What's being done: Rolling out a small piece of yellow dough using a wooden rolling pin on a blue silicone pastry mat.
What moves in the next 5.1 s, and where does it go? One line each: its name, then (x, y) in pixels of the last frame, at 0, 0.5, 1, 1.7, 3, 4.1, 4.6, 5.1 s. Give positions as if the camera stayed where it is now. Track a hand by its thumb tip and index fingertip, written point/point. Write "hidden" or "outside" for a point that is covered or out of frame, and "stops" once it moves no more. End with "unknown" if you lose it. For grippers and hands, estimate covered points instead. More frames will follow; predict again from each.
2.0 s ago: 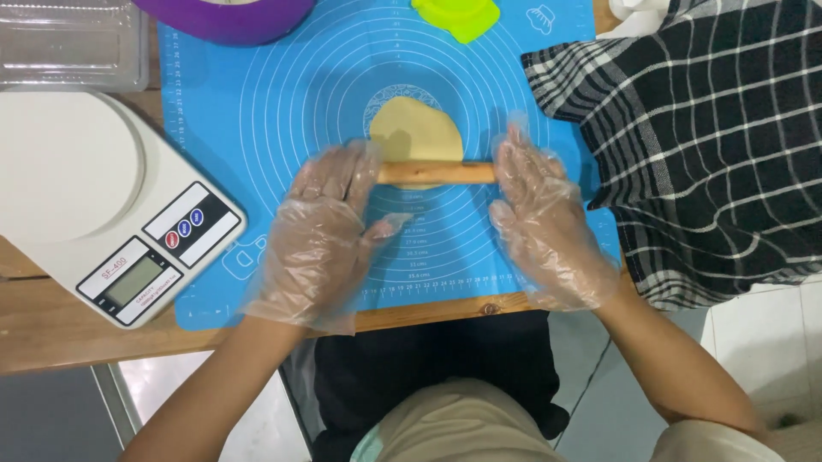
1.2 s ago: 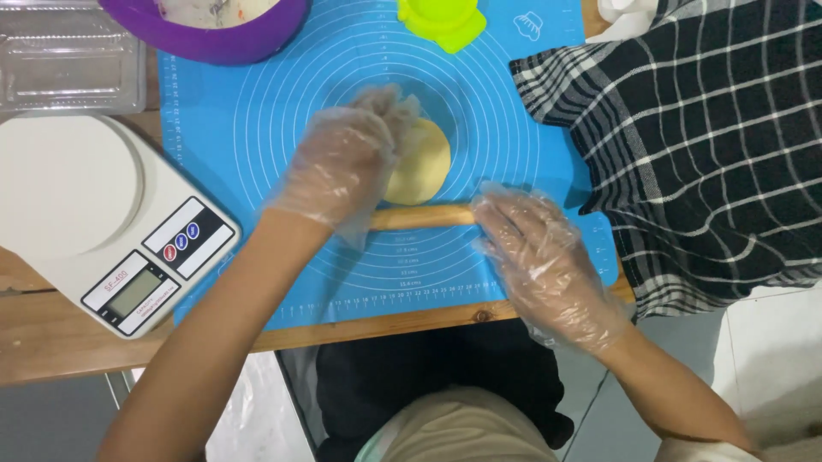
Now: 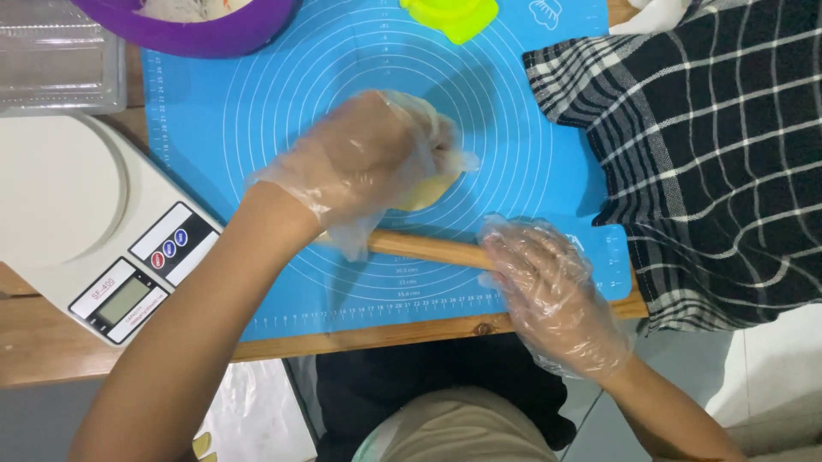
wooden rolling pin: (416, 246) (407, 244) (404, 203) (407, 148) (401, 157) (398, 169) (399, 160) (405, 203)
flat yellow dough: (415, 169) (390, 153) stops
left hand: (422, 141)/(433, 156) (342, 128)/(358, 90) (370, 162)/(351, 87) (373, 114)/(352, 51) (355, 122)/(339, 66) (369, 150)/(331, 99) (377, 145)/(336, 77) (392, 246)/(349, 163)
right hand: (490, 271)/(481, 254) (482, 275)/(481, 242) (490, 222)/(455, 191) (453, 122)/(473, 43) (441, 156)/(460, 74) (457, 158)/(449, 105) (458, 139)/(447, 75) (472, 218)/(457, 161)

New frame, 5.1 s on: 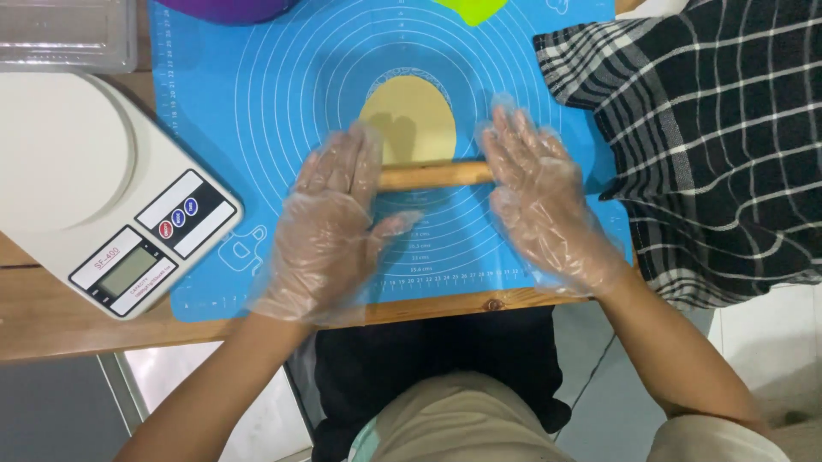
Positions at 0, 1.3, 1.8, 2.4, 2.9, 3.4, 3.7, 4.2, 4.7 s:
wooden rolling pin: (430, 175) (439, 213) (437, 214) (428, 197) (432, 139) (435, 92) (438, 79) (433, 114) (436, 84)
flat yellow dough: (408, 131) (431, 141) (424, 130) (412, 132) stops
left hand: (416, 218)/(376, 132) (426, 121)/(429, 130) (427, 71)/(422, 79) (375, 146)/(352, 62) (399, 131)/(379, 66) (416, 20)/outside (404, 1)/(375, 35) (407, 69)/(375, 1) (415, 28)/outside
right hand: (495, 191)/(483, 133) (486, 248)/(502, 192) (491, 245)/(501, 195) (503, 203)/(495, 178) (484, 142)/(488, 75) (489, 38)/outside (486, 24)/outside (477, 84)/(497, 9) (491, 31)/outside

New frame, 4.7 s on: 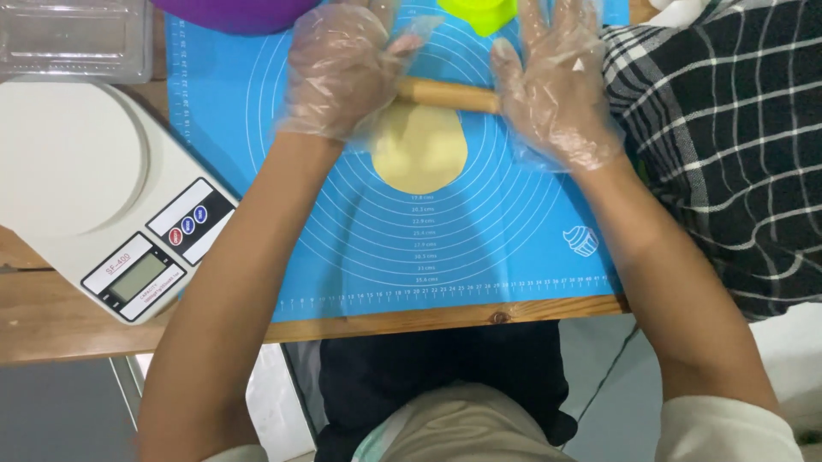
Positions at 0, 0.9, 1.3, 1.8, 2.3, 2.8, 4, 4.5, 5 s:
wooden rolling pin: (444, 95) (426, 106) (431, 125) (424, 164) (411, 190) (411, 187) (424, 139) (433, 149) (450, 181)
left hand: (424, 39)/outside (368, 100)/(330, 106) (402, 62)/(379, 14) (387, 145)/(369, 95) (383, 206)/(352, 132) (390, 192)/(353, 120) (378, 131)/(393, 160) (404, 153)/(367, 79) (442, 229)/(405, 151)
right hand: (501, 44)/outside (456, 130)/(477, 94) (492, 101)/(490, 48) (473, 178)/(477, 116) (466, 231)/(466, 166) (480, 223)/(469, 168) (485, 110)/(470, 105) (484, 94)/(470, 50) (509, 150)/(501, 95)

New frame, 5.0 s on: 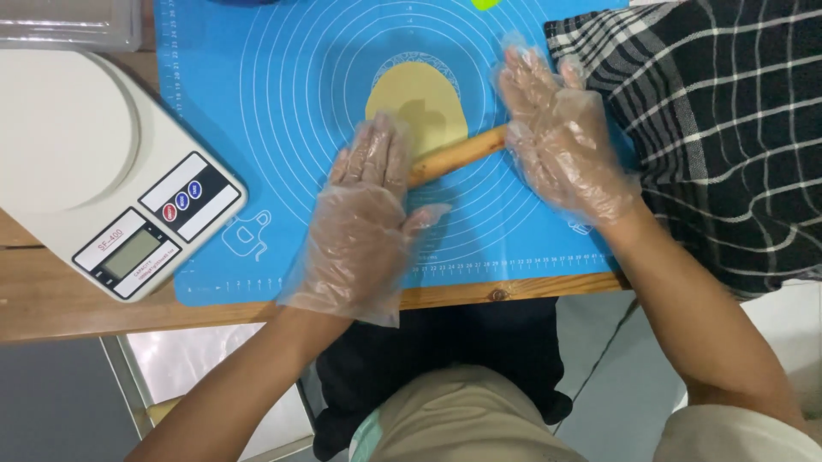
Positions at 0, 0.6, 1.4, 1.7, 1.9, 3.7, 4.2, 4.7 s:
wooden rolling pin: (450, 158) (449, 169) (452, 111) (449, 90) (453, 78) (426, 135) (387, 125) (375, 114)
left hand: (442, 206)/(404, 126) (388, 262)/(398, 170) (427, 89)/(397, 32) (419, 35)/(390, 11) (424, 15)/(388, 23) (430, 222)/(378, 146) (394, 175)/(324, 115) (367, 156)/(289, 93)
right hand: (508, 126)/(501, 69) (506, 180)/(499, 147) (506, 62)/outside (509, 29)/(525, 42) (519, 11)/(508, 27) (467, 99)/(448, 44) (403, 34)/outside (380, 18)/(384, 7)

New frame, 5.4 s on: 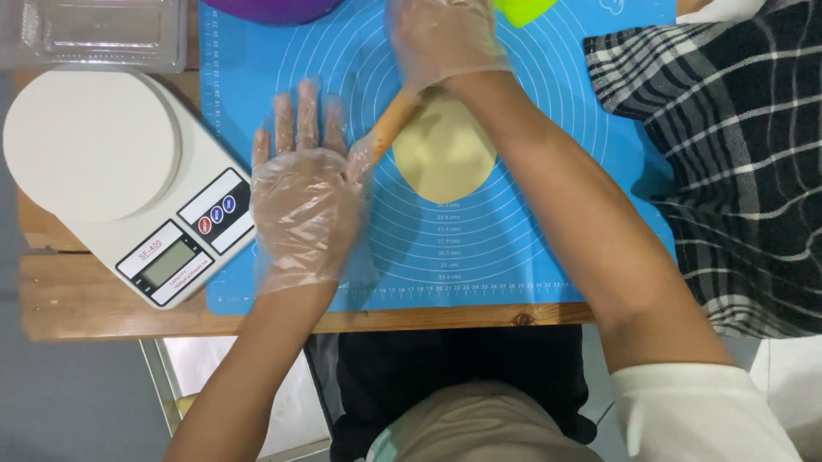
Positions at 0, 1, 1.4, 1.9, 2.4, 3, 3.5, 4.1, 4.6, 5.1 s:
wooden rolling pin: (393, 119) (402, 84) (431, 83) (466, 111) (461, 133) (432, 159) (425, 176) (426, 201) (436, 186) (476, 107)
left hand: (374, 147)/(328, 91) (356, 116)/(352, 116) (352, 93)/(358, 85) (469, 44)/(410, 47) (431, 45)/outside (394, 95)/(397, 38) (383, 120)/(376, 57) (374, 156)/(366, 100) (368, 169)/(368, 151) (425, 126)/(404, 53)
right hand: (421, 73)/(408, 31) (451, 55)/(425, 33) (497, 64)/(491, 79) (524, 109)/(518, 71) (508, 162)/(508, 102) (484, 232)/(479, 173) (462, 261)/(465, 195) (473, 284)/(466, 243) (519, 211)/(501, 177) (541, 85)/(536, 25)

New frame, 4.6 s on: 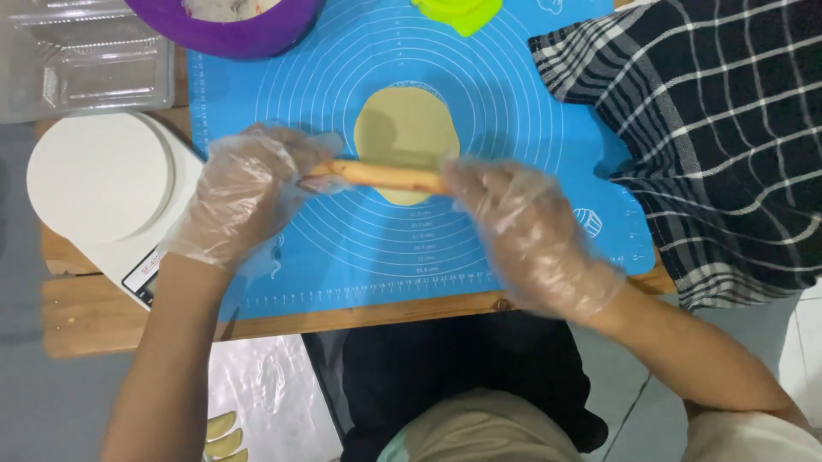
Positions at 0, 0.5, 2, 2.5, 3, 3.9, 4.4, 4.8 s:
wooden rolling pin: (389, 177) (420, 105) (448, 179) (442, 195) (439, 176) (431, 102) (430, 87) (425, 115)
left hand: (331, 170)/(330, 155) (376, 126)/(348, 64) (449, 279)/(408, 216) (374, 233)/(382, 186) (423, 228)/(394, 156) (388, 53)/(374, 68) (356, 72)/(387, 27) (386, 72)/(350, 21)
right hand: (460, 188)/(441, 160) (474, 78)/(464, 27) (524, 184)/(510, 132) (510, 166)/(496, 157) (489, 189)/(484, 127) (472, 50)/(488, 51) (499, 42)/(494, 23) (457, 65)/outside

